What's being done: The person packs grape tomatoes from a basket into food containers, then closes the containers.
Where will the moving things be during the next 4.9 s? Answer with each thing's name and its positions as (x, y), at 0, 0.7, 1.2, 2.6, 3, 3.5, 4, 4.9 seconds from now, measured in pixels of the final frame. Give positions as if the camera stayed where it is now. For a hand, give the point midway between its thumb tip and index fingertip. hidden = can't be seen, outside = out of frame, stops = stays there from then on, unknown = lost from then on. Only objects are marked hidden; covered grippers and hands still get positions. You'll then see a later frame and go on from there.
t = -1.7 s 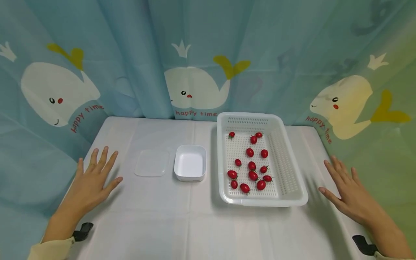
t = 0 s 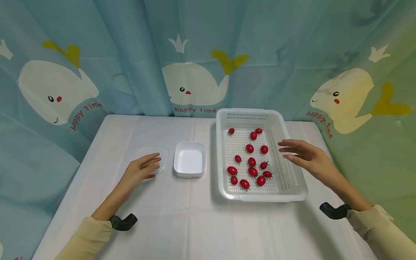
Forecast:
red grape tomato: (250, 148) (250, 148) (250, 148) (248, 142) (244, 139) (233, 139) (217, 141) (190, 154)
left hand: (157, 158) (168, 156) (172, 156) stops
right hand: (286, 150) (258, 149) (252, 148) (248, 143) (246, 139) (234, 140) (218, 141) (190, 154)

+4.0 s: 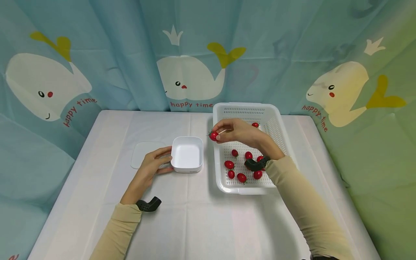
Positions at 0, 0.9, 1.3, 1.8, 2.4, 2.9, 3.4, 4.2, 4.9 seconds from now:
red grape tomato: (214, 136) (187, 149) (182, 153) (180, 154) (181, 154) (185, 150) stops
right hand: (215, 136) (187, 149) (182, 153) (180, 155) (181, 154) (181, 149) (188, 137) (221, 120) (231, 125)

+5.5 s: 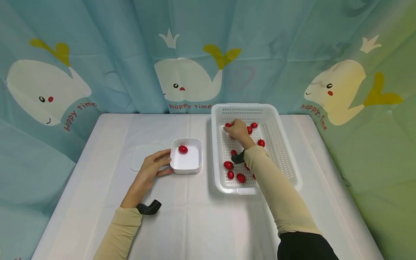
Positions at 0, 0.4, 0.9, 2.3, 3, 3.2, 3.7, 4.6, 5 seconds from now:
red grape tomato: (228, 126) (227, 127) (223, 125) (198, 133) (181, 143) (181, 142) (181, 143) (177, 155) (177, 158)
right hand: (227, 128) (228, 129) (223, 127) (197, 135) (180, 144) (179, 143) (179, 144) (179, 156) (179, 159)

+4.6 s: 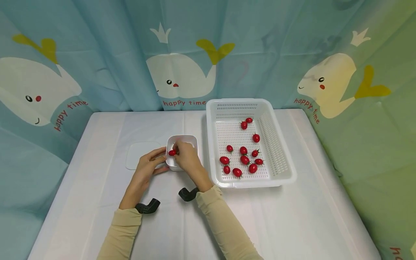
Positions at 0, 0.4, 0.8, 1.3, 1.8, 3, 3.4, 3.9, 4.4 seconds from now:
right hand: (175, 154) (175, 156) (173, 153) (176, 149) (192, 143) (228, 140) (228, 146) stops

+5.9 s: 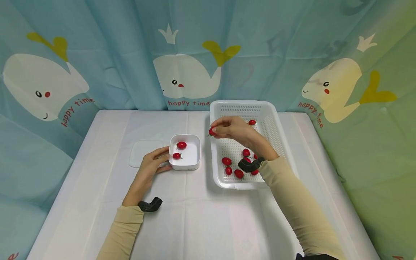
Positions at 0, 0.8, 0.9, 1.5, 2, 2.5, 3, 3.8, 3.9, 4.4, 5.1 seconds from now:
red grape tomato: (213, 131) (187, 140) (185, 140) (179, 149) (177, 152) stops
right hand: (213, 129) (187, 138) (185, 138) (179, 149) (179, 152) (180, 152) (179, 151) (186, 139) (190, 135) (215, 119) (240, 123)

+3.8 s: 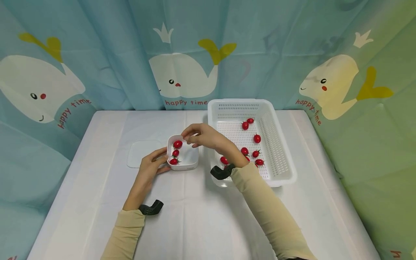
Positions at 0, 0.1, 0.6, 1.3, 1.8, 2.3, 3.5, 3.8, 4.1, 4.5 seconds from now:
red grape tomato: (246, 126) (246, 126) (246, 126) (246, 126) (246, 126) (246, 124) (238, 127) (237, 127) (235, 126) (226, 125)
right hand: (184, 138) (188, 134) (212, 118) (238, 122) (247, 125) (248, 124) (240, 128) (238, 127) (235, 126) (226, 125)

